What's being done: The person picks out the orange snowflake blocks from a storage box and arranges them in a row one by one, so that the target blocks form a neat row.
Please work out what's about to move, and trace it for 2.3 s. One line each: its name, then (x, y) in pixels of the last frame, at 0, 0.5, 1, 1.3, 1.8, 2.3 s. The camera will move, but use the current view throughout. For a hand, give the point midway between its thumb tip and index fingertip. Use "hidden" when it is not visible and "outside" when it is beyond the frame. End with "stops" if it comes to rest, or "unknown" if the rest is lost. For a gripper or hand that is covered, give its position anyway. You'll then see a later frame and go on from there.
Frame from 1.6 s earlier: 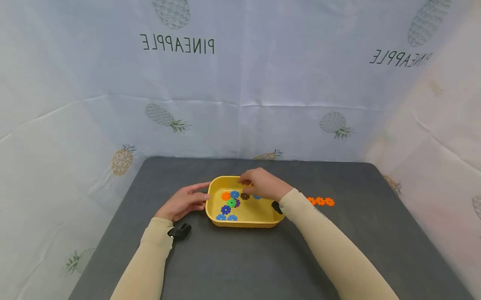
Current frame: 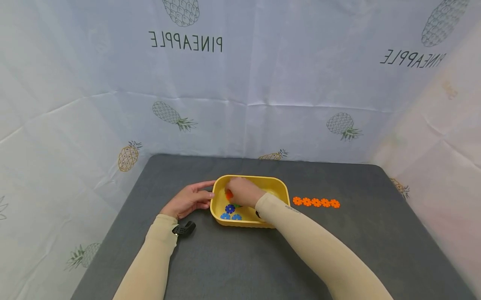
orange snowflake block: (229, 194) (243, 187) (273, 179) (300, 183) (338, 193) (344, 200)
right hand: (226, 200) (237, 192) (270, 182) (299, 185) (337, 195) (344, 203)

